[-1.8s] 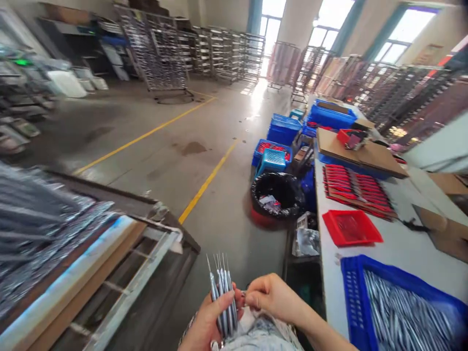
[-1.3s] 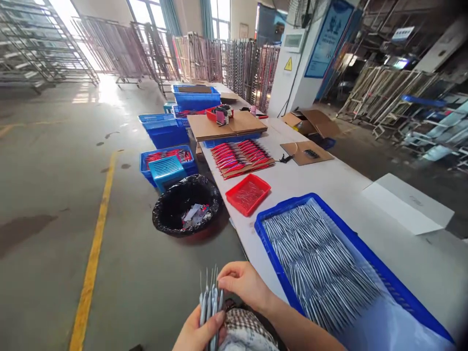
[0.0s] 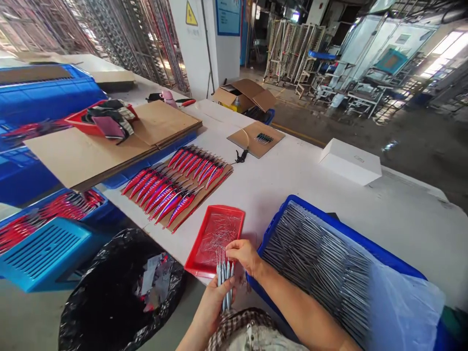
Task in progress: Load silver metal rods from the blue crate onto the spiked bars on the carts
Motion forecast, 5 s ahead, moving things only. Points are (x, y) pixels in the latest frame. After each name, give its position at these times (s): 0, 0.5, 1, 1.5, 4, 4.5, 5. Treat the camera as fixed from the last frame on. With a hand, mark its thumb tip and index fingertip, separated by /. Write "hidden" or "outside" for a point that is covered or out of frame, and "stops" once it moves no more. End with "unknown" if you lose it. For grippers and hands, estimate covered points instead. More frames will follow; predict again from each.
bunch of silver metal rods: (225, 283) (216, 292) (219, 295) (223, 296) hidden outside (399, 348)
left hand: (235, 277)/(231, 276) (226, 287)/(224, 289) (227, 292)/(224, 294) (230, 293)/(227, 294) unknown
right hand: (224, 254)/(225, 252) (221, 245)/(222, 241) (222, 234)/(224, 232) (224, 232)/(226, 232) (303, 279)/(299, 268) unknown

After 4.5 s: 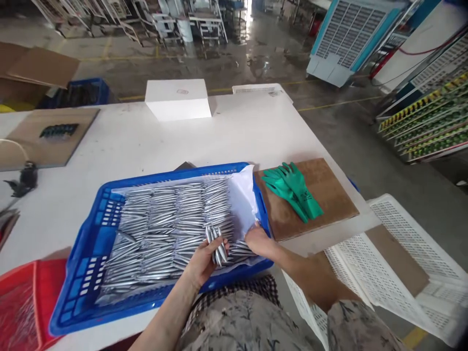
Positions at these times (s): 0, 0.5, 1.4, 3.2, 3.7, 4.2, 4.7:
bunch of silver metal rods: (216, 245) (208, 248) (248, 251) hidden (245, 257) (250, 250) (235, 233)
left hand: (222, 240)/(222, 239) (215, 244)/(215, 242) (250, 244)/(253, 247) unknown

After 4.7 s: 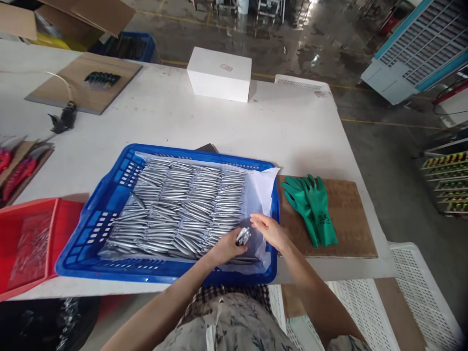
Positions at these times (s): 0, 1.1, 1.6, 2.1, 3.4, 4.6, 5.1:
bunch of silver metal rods: (243, 237) (243, 226) (259, 219) (245, 232) (235, 257) hidden hidden
left hand: (248, 248)/(248, 240) (253, 238)/(249, 223) (249, 249)/(249, 250) (249, 241)/(250, 245) (217, 246)/(217, 240) unknown
right hand: (255, 224)/(249, 216) (240, 237)/(237, 229) (255, 234)/(250, 221) (252, 243)/(243, 236) (242, 247)/(239, 238) unknown

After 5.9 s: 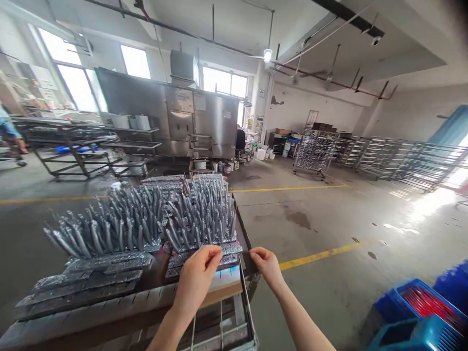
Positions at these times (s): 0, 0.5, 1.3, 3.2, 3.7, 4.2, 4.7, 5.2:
bunch of silver metal rods: hidden hidden (219, 231) (186, 237) (190, 241) (188, 244) (189, 242) (185, 242)
left hand: (221, 254)/(222, 253) (241, 225)/(235, 226) (219, 224)/(220, 228) (197, 228)/(191, 232) (202, 235)/(195, 240) (201, 237)/(195, 242) (200, 238)/(197, 242) (195, 240)/(194, 246)
right hand: (251, 254)/(249, 256) (239, 244)/(236, 245) (239, 243)/(237, 245) (239, 243)/(238, 246) (239, 243)/(238, 247) (238, 242)/(230, 244) (228, 253)/(213, 238) (222, 252)/(208, 243)

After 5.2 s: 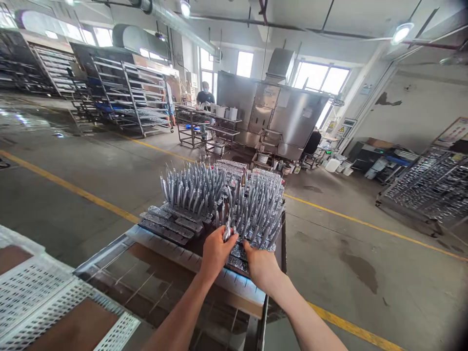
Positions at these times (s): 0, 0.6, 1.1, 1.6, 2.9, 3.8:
bunch of silver metal rods: (227, 231) (219, 223) (202, 215) (213, 220) (211, 226) (198, 236)
left hand: (236, 235)/(233, 239) (226, 229)/(225, 226) (210, 214)/(208, 216) (220, 222)/(216, 225) (220, 226)/(215, 228) (212, 230)/(207, 226)
right hand: (255, 262)/(245, 243) (254, 266)/(245, 243) (253, 266)/(245, 244) (253, 260)/(245, 248) (249, 263)/(244, 247) (254, 264)/(246, 253)

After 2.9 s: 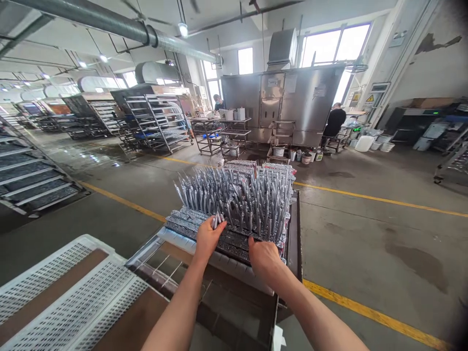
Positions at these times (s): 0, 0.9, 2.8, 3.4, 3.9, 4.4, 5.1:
bunch of silver metal rods: (216, 222) (198, 231) hidden hidden hidden hidden hidden
left hand: (224, 222)/(222, 224) (208, 225)/(207, 222) unknown

